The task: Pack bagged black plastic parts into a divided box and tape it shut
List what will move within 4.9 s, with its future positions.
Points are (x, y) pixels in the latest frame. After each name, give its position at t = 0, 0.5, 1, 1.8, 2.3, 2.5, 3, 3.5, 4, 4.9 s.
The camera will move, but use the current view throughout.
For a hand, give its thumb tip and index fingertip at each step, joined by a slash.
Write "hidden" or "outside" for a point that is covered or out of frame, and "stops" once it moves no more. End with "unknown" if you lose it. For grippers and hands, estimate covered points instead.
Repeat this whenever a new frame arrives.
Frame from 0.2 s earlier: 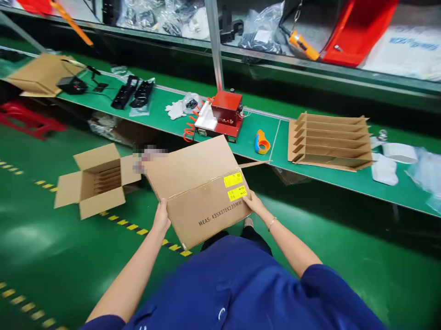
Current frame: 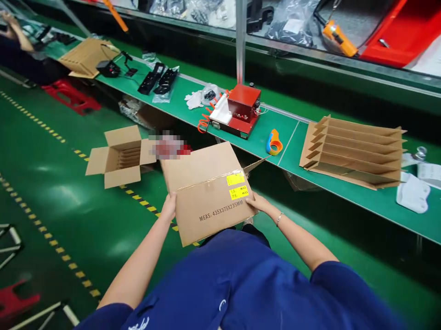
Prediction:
yellow sticker: (236, 180) (219, 177) (222, 176) (223, 174) (222, 175) (225, 174) (228, 174) (229, 174) (221, 181) (229, 174)
yellow sticker: (238, 192) (223, 186) stops
left hand: (176, 190)/(178, 190) (204, 201)/(199, 190) (208, 198)/(204, 187) (208, 195)/(204, 186) (208, 194)/(204, 185) (208, 195)/(205, 185) (209, 195)/(205, 186) (208, 197)/(204, 187) stops
right hand: (247, 199)/(249, 192) (222, 173)/(218, 172) (213, 176)/(213, 175) (212, 173)/(213, 174) (216, 173)/(216, 174) (218, 173)/(219, 174) (224, 171)/(226, 172) (228, 168)/(230, 170) (221, 181)/(222, 179) (228, 174)/(228, 174)

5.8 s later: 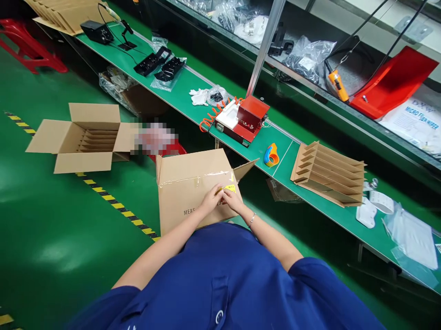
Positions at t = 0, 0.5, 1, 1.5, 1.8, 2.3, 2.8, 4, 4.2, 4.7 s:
yellow sticker: (222, 191) (205, 196) hidden hidden hidden hidden hidden hidden hidden hidden
yellow sticker: (230, 188) (226, 191) (224, 191) (221, 192) (221, 194) (223, 194) (226, 194) (232, 191) (233, 190) (234, 196)
left hand: (219, 191)/(220, 186) (208, 195)/(209, 193) (209, 197)/(211, 195) stops
right hand: (223, 190)/(221, 194) (221, 198)/(222, 196) (221, 192)/(220, 191) (222, 189)/(219, 191) stops

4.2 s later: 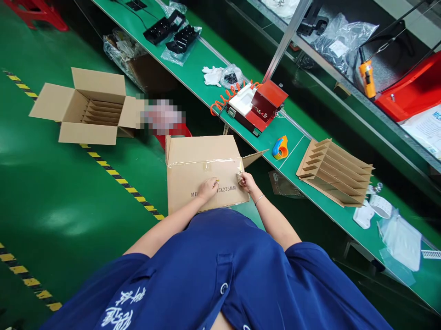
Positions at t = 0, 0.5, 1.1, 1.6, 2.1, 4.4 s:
brown cardboard box with dividers and printed measurements: (205, 172) (205, 171) (205, 172) (205, 171) (383, 258) (383, 258)
yellow sticker: (240, 178) (241, 183) (234, 178) (220, 177) (225, 177) hidden
left hand: (216, 183)/(219, 182) (215, 184)/(219, 182) (215, 184)/(219, 182) (218, 183)/(218, 183) (224, 174)/(229, 175) (298, 194)/(293, 194)
right hand: (236, 171)/(236, 176) (237, 187)/(244, 193) (234, 182)/(235, 179) (220, 169)/(224, 172) (224, 189)/(222, 181) (370, 227)/(366, 227)

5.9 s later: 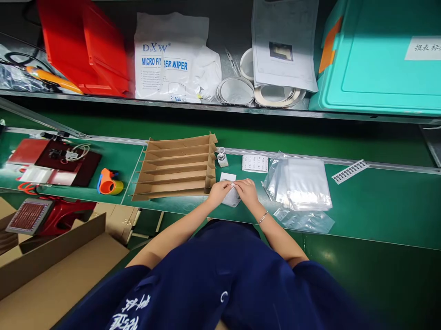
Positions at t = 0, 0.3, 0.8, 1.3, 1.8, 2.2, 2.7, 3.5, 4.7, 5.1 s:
strip of large white labels: (229, 190) (227, 187) (230, 175) (212, 187) (223, 194) stops
single large white label: hidden hidden hidden (214, 191) (196, 185) (200, 180) (207, 160) (168, 138) (226, 161) (227, 156)
strip of printed weight labels: (255, 163) (255, 163) (255, 163) (255, 163) (251, 161) (251, 164) (242, 173) (218, 158) (257, 190) (247, 186)
left hand: (230, 184)/(233, 186) (234, 186)/(235, 188) (224, 183)/(227, 184) (225, 193)/(231, 194) (205, 196)/(208, 195) (210, 188)/(213, 188) (228, 171)/(223, 156) (197, 141)/(181, 125) (245, 180)/(247, 162) (245, 178)/(246, 178)

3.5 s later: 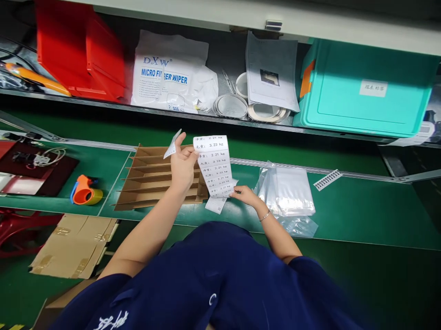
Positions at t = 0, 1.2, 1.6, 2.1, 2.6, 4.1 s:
single large white label: (172, 145) (224, 169) (225, 165) (236, 165) (229, 166) (190, 238)
strip of printed weight labels: (215, 166) (252, 197) (242, 194) (247, 193) (238, 194) (234, 193)
single small weight label: hidden hidden hidden hidden (274, 186) (211, 235)
left hand: (199, 150)/(184, 134) (242, 187)/(243, 171) (241, 186)/(242, 186) (249, 179)/(250, 187) (242, 180)/(246, 171) (208, 248)/(202, 231)
right hand: (229, 194)/(234, 194) (255, 186)/(257, 191) (259, 184)/(260, 188) (266, 191)/(265, 193) (288, 194)/(287, 195) (296, 182)/(291, 174)

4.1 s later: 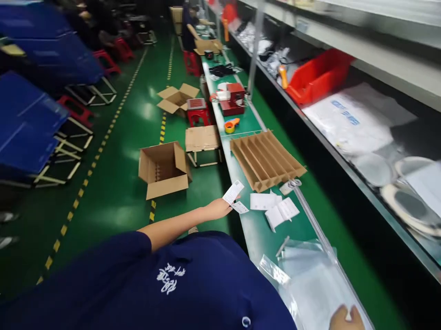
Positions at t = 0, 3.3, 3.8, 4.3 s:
brown cardboard box with dividers and printed measurements: (164, 170) (106, 110) (141, 107) (166, 105)
single large white label: (233, 192) (17, 205) (46, 154) (110, 95)
single small weight label: (240, 207) (54, 187) (72, 144) (137, 97)
left hand: (231, 209)/(239, 199) (49, 191)/(52, 197) (73, 148)/(63, 147) (126, 97)/(124, 96)
right hand: (344, 303)/(347, 291) (113, 61)/(122, 68) unknown

